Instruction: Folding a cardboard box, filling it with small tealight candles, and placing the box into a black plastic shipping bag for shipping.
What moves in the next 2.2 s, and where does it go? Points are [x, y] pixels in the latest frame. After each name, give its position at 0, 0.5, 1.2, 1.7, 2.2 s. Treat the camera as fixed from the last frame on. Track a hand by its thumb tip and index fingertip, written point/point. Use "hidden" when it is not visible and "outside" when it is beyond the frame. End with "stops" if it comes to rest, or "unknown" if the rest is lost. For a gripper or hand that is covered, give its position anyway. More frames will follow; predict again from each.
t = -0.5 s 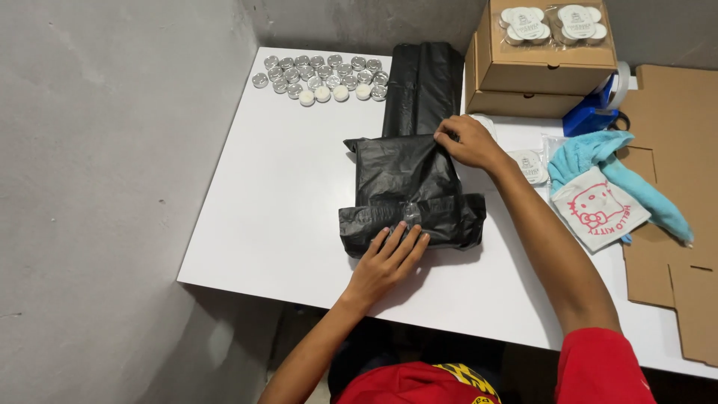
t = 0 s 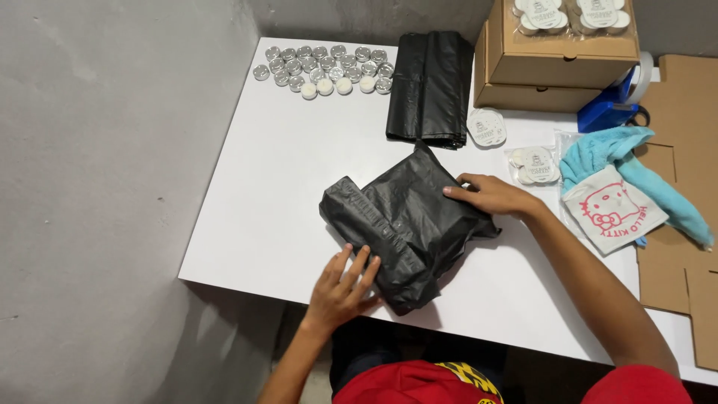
box wrapped in black plastic bag: [408, 224] [433, 252] [454, 223] [441, 204] [438, 206]
left hand: [388, 299]/[381, 263] [373, 315]/[378, 272] [416, 236]/[390, 193] [421, 171]/[384, 169] [392, 172]/[365, 166]
right hand: [447, 189]/[454, 195] [479, 222]/[480, 235] [502, 235]/[499, 211] [480, 190]/[489, 193] [504, 199]/[523, 188]

